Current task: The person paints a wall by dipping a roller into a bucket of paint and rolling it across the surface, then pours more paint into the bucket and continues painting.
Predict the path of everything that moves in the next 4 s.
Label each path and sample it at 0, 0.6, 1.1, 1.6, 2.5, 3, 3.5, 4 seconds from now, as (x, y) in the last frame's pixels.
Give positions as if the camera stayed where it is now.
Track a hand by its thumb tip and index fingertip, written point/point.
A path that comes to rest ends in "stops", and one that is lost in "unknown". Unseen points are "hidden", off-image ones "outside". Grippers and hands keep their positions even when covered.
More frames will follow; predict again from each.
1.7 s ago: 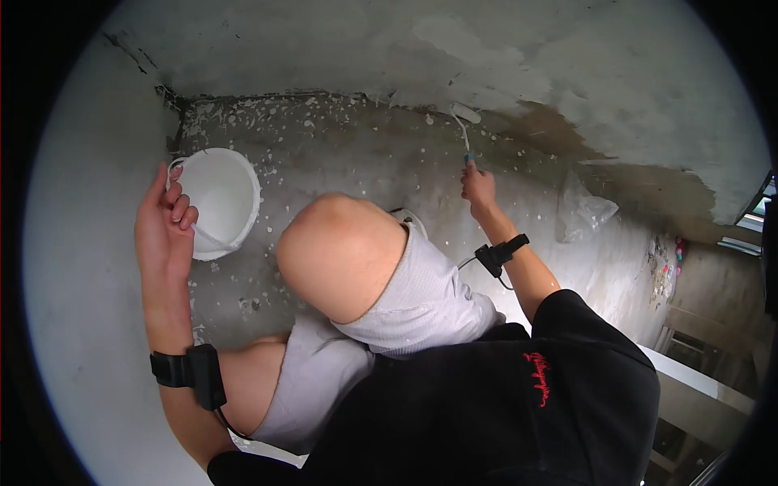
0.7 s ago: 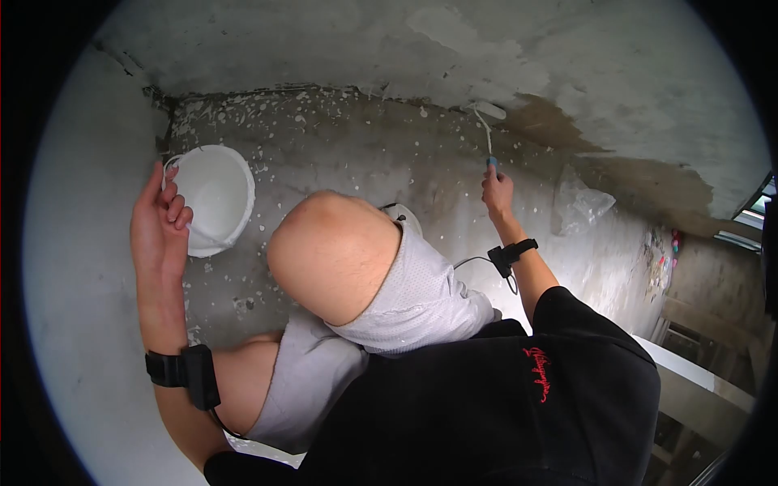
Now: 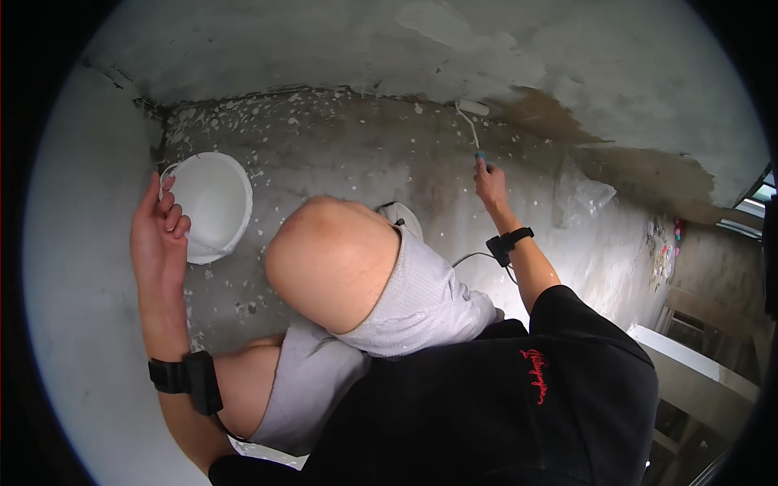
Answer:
small paint roller with blue handle: (474, 131) (477, 126) (493, 118) (456, 133) (501, 134) (554, 131) (502, 138) (506, 134)
right hand: (477, 158)/(476, 171) (474, 164)/(472, 177) (481, 158)/(474, 170) (457, 159)/(455, 175) (498, 167)/(491, 180) (541, 168)/(529, 180) (503, 167)/(500, 182) (502, 166)/(499, 184)

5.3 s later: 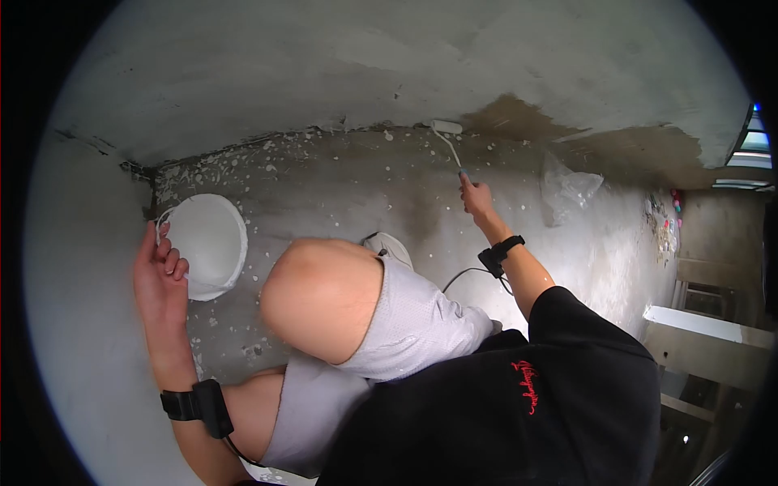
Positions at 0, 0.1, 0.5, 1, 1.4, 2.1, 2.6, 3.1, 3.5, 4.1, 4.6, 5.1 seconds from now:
small paint roller with blue handle: (453, 151) (460, 155) (476, 150) (528, 130) (479, 150) (543, 139) (498, 151) (531, 147) (560, 147) (516, 152) (544, 148) (530, 152)
right hand: (461, 173)/(460, 192) (462, 176)/(460, 194) (478, 176)/(479, 192) (526, 167)/(518, 182) (488, 173)/(486, 190) (546, 174)/(536, 191) (506, 169)/(507, 186) (535, 178)/(528, 193) (564, 177)/(558, 195) (522, 178)/(520, 194) (555, 175)/(553, 194) (539, 174)/(538, 190)

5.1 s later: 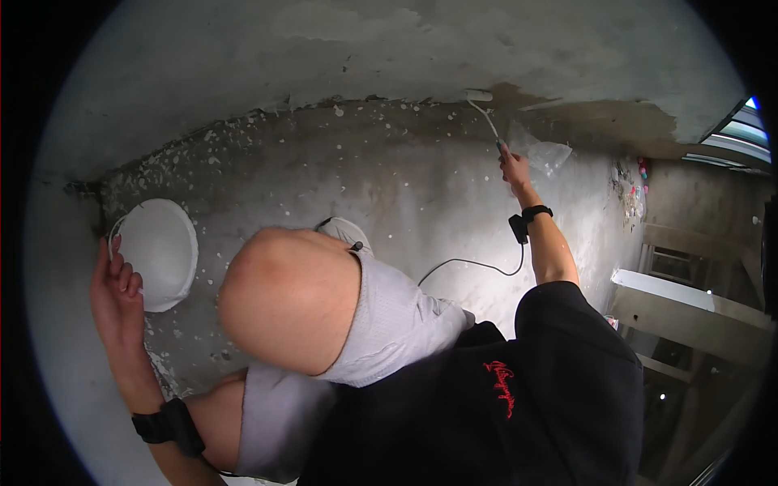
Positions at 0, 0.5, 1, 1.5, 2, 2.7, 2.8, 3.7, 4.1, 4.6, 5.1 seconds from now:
white paint bucket: (158, 254) (166, 244) (156, 253) (168, 228) (155, 249) (159, 254) (157, 255) (143, 259) (141, 276) (128, 333) (152, 301)
small paint roller with blue handle: (491, 122) (506, 118) (502, 121) (505, 119) (523, 119) (497, 118) (507, 121) (479, 133) (405, 113) (312, 65) (486, 100)
left hand: (104, 243)/(117, 237) (106, 237)/(120, 232) (103, 245)/(118, 239) (108, 233)/(121, 226) (107, 244)/(119, 236) (104, 258)/(114, 247) (107, 254)/(116, 243) (95, 261)/(106, 252) (91, 282)/(105, 275) (79, 316)/(94, 303) (91, 290)/(108, 281)
right hand: (501, 144)/(500, 160) (523, 134)/(522, 152) (514, 145)/(511, 157) (520, 131)/(522, 145) (539, 144)/(536, 159) (507, 121)/(510, 132) (519, 132)/(521, 145) (482, 146)/(481, 163) (429, 153)/(443, 158) (357, 100)/(378, 96) (496, 134)/(508, 143)

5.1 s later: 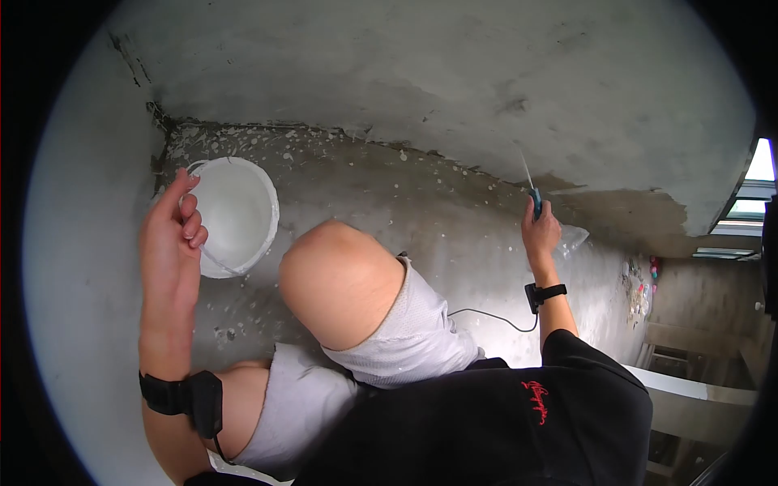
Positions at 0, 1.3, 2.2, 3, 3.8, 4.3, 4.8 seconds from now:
white paint bucket: (231, 216) (199, 218) (206, 216) (219, 207) (221, 210) (208, 214) (185, 222)
small paint roller with blue handle: (528, 170) (473, 150) (383, 118) (440, 147) (495, 172) (451, 166) (403, 173)
left hand: (182, 171)/(195, 178) (160, 176)/(175, 181) (164, 173)/(176, 182) (175, 167)/(187, 174) (178, 170)/(188, 176) (169, 176)/(180, 183) (157, 182)/(167, 191)
right hand: (531, 199)/(539, 208) (481, 173)/(492, 179) (409, 146)/(425, 153) (457, 178)/(470, 186) (501, 199)/(510, 208) (453, 196)/(461, 207) (412, 203)/(418, 217)

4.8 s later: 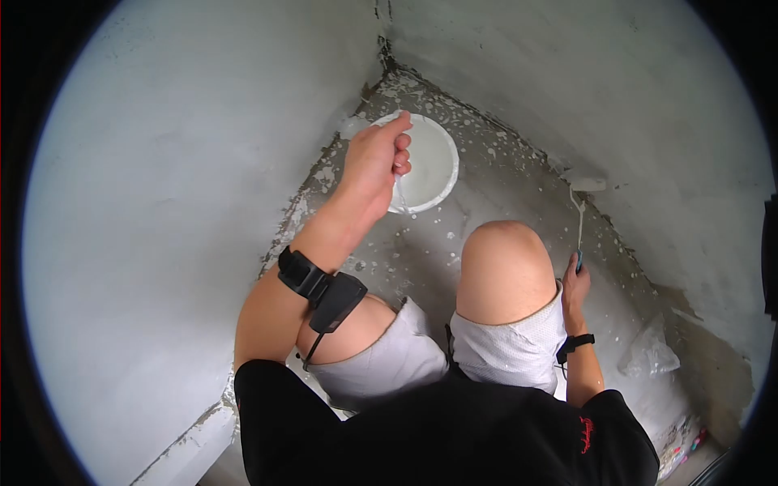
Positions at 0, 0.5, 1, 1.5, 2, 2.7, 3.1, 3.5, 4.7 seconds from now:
white paint bucket: (416, 163) (407, 158) (402, 159) (398, 156) (362, 179) (414, 300) (536, 373) (614, 396) (659, 380)
small paint roller with blue handle: (581, 224) (567, 154) (470, 175) (441, 160) (397, 166) (496, 323) (588, 394) (620, 407) (630, 396)
left hand: (407, 115)/(410, 127) (401, 113)/(402, 125) (394, 105)/(398, 123) (394, 119)/(401, 136) (346, 153)/(355, 167) (438, 308)/(442, 320) (557, 374)/(549, 385) (620, 387)/(612, 395) (662, 383)/(657, 389)
right hand: (575, 254)/(572, 268) (593, 205)/(586, 222) (520, 173)/(539, 171) (497, 140)/(501, 141) (578, 233)/(581, 246) (641, 402)/(632, 416) (635, 470)/(629, 476) outside (632, 418)/(635, 406)

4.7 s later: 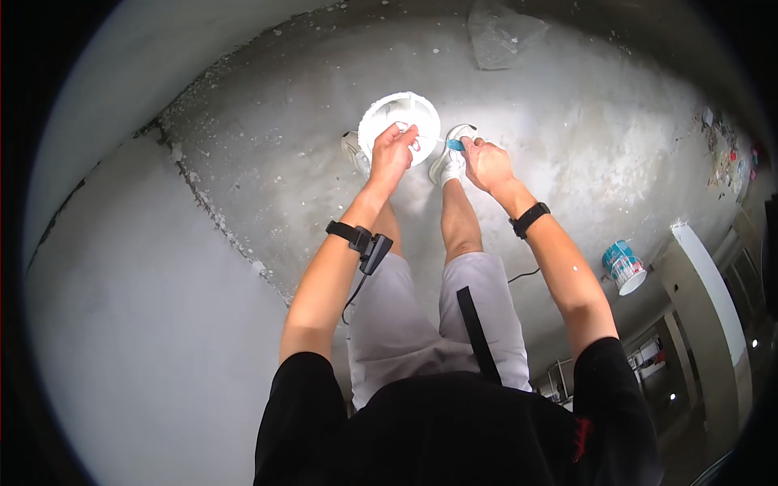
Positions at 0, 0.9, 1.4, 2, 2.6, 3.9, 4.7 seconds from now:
white paint bucket: (399, 129) (410, 123) (399, 122) (389, 125) (365, 122) (294, 109) (379, 52)
small paint roller with blue handle: (439, 140) (444, 143) (437, 139) (426, 152) (427, 145) (444, 29) outside
left hand: (414, 127)/(417, 135) (425, 117)/(428, 124) (409, 121)/(414, 128) (392, 118)/(397, 122) (366, 111)/(369, 113) (293, 100)/(293, 107) (387, 45)/(377, 45)
right hand: (464, 161)/(468, 143) (470, 165)/(469, 147) (455, 159)/(458, 145) (446, 177)/(450, 161) (462, 182)/(466, 165) (490, 53)/(496, 46) (549, 14)/(553, 5)

